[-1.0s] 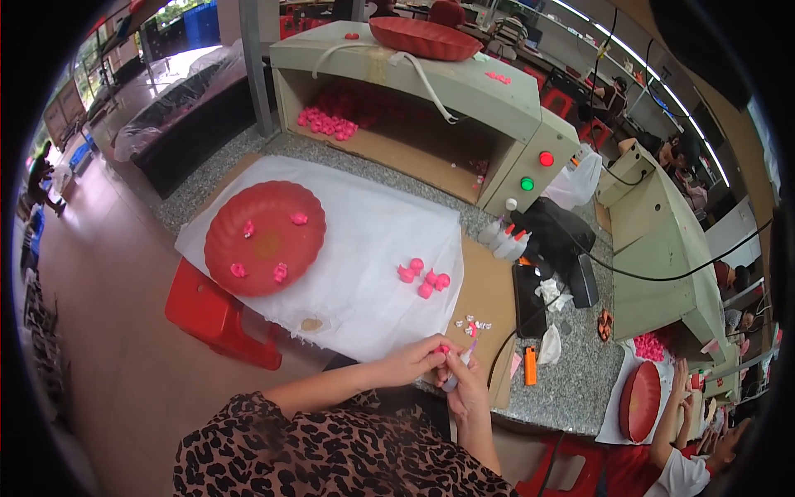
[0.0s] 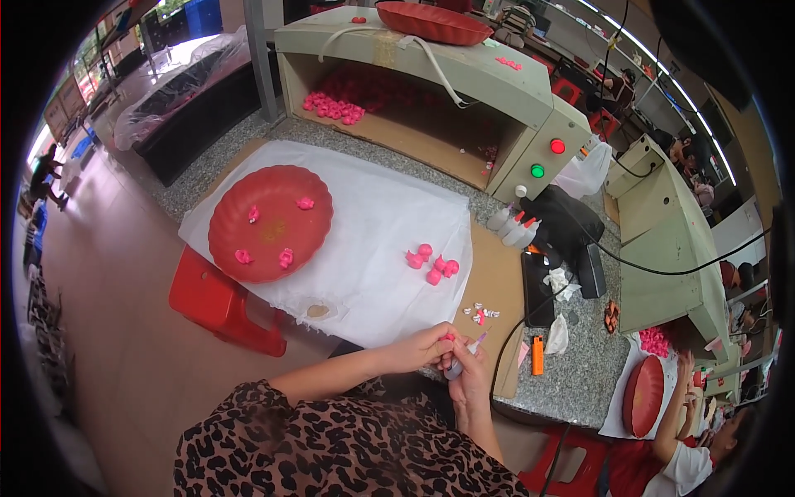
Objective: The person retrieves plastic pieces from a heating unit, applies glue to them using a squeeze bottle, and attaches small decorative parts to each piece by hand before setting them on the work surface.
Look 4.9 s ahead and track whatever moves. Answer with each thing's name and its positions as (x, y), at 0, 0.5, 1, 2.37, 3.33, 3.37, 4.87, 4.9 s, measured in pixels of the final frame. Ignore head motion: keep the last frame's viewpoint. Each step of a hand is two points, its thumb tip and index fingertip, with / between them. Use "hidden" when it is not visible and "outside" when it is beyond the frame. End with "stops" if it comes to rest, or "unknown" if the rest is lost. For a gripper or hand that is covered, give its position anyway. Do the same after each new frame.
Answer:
small glue squeeze bottle: (461, 360) (462, 363) (462, 362) (466, 351) (479, 351) (479, 352) (485, 349) (485, 349)
pink plastic piece: (448, 337) (451, 339) (450, 331) (297, 245) stops
pink plastic piece: (414, 260) (414, 260) (414, 260) (406, 289) (441, 312) stops
left hand: (454, 345)/(461, 348) (457, 347)/(459, 351) (442, 328)/(452, 340) (405, 299)/(406, 283) (445, 323)/(442, 311) stops
right hand: (460, 343)/(452, 345) (462, 344)/(456, 347) (465, 337)/(458, 345) (477, 343)/(468, 335) (472, 352)/(485, 347) (472, 351)/(484, 347) (478, 347)/(489, 345) (478, 347)/(489, 345)

